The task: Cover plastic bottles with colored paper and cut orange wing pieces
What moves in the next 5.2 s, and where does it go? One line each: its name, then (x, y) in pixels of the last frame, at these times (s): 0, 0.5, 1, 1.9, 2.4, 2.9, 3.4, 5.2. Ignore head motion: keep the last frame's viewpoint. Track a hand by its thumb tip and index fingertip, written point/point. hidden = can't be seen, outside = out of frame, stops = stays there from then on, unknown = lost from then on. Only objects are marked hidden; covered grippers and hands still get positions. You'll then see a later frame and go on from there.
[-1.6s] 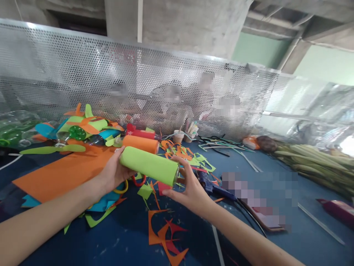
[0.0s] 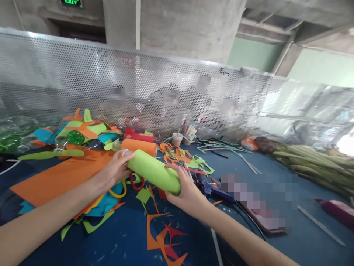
green paper-covered bottle: (153, 171) (163, 168) (162, 168) (162, 167) (161, 167) (160, 165) (160, 165) (177, 171)
large orange paper sheet: (61, 177) (61, 177) (61, 177) (70, 189) (76, 181) (74, 177) hidden (141, 196)
left hand: (136, 154)/(130, 150) (122, 159)/(116, 156) (114, 151)/(114, 149) (94, 176)/(109, 155) (103, 162)/(105, 155) (100, 160)/(96, 163) unknown
right hand: (169, 193)/(164, 168) (176, 178)/(172, 161) (177, 178)/(169, 167) (175, 180)/(169, 166) (175, 181)/(167, 166) (179, 178)/(167, 165) (176, 181)/(167, 165) (164, 264)/(160, 239)

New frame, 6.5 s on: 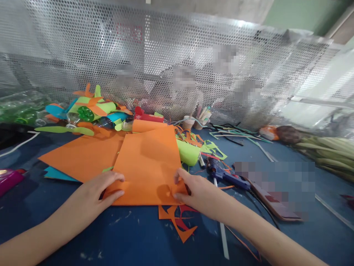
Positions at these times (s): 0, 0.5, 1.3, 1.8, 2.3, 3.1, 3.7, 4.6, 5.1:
left hand: (122, 189)/(121, 181) (114, 194)/(129, 195) (128, 210)/(141, 210) (126, 214)/(141, 209) (124, 216)/(141, 209) (125, 218)/(140, 213) (125, 217)/(140, 214) (122, 208)/(110, 225) (109, 204)/(88, 223)
right hand: (177, 195)/(176, 185) (178, 196)/(175, 194) (178, 196)/(174, 194) (151, 222)/(138, 210) (155, 211)/(145, 203) (157, 215)/(141, 212) (154, 218)/(141, 212) (171, 206)/(179, 216) (187, 205)/(199, 216)

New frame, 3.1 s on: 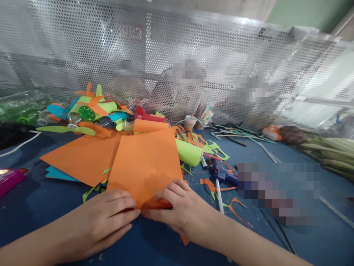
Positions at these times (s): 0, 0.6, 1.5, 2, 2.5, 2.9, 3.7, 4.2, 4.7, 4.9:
large orange paper sheet: (146, 168) (146, 167) (146, 170) (146, 172) (146, 173) (143, 173) (142, 175) (142, 169) (152, 159) (150, 160)
left hand: (127, 220)/(141, 215) (127, 219)/(141, 215) (123, 209)/(112, 226) (111, 205)/(90, 224) (111, 202)/(86, 219) (107, 200)/(91, 220) (113, 197)/(116, 171) (124, 200)/(134, 195) (157, 192)/(152, 196) (160, 198)/(154, 198)
right hand: (159, 217)/(143, 213) (156, 219)/(142, 213) (173, 207)/(182, 218) (190, 206)/(202, 218) (184, 190)/(199, 203) (169, 211)/(162, 186) (171, 215)/(163, 184) (175, 180)/(170, 167) (171, 187)/(168, 187) (169, 189)/(167, 190)

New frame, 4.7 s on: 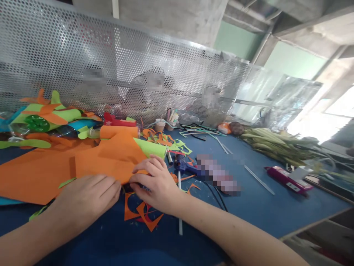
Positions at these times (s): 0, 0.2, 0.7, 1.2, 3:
large orange paper sheet: (111, 160) (110, 162) (114, 165) (113, 160) (136, 141)
left hand: (114, 188)/(114, 195) (117, 194)/(116, 197) (116, 205)/(123, 201) (102, 194)/(118, 188) (79, 158)/(94, 153)
right hand: (131, 182)/(129, 183) (130, 185)/(128, 187) (132, 193)/(133, 198) (146, 170)/(146, 176) (161, 146)/(163, 143)

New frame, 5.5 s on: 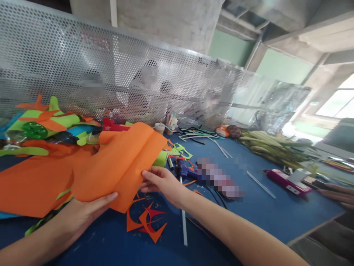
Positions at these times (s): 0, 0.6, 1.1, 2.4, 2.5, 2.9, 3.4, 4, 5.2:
large orange paper sheet: (119, 166) (111, 166) (113, 164) (60, 146) (60, 146) (56, 139) (50, 134) (61, 138) (66, 141)
scissors with yellow and red handles: hidden hidden hidden hidden hidden (133, 172) (126, 177) (120, 182) (127, 180)
left hand: (119, 191)/(112, 169) (107, 173)/(110, 162) (112, 177)/(120, 174) (75, 146)/(79, 135) (76, 146)/(79, 136) (60, 140)/(70, 128) (57, 136)/(68, 127) (70, 146)/(77, 135) (73, 147)/(81, 138)
right hand: (139, 173)/(140, 170) (151, 163)/(151, 165) (151, 163)/(152, 158) unknown

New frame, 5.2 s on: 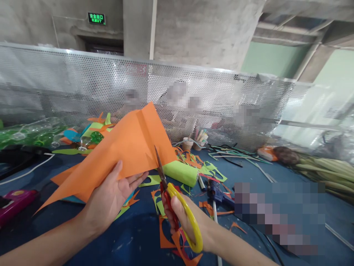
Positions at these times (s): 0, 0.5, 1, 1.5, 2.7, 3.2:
large orange paper sheet: (121, 151) (122, 149) (121, 149) (119, 150) (109, 160) (120, 151)
left hand: (127, 156)/(128, 149) (127, 156)/(128, 149) (126, 158)/(126, 151) (126, 159)/(126, 151) (137, 169)/(143, 162) (138, 170)/(158, 170)

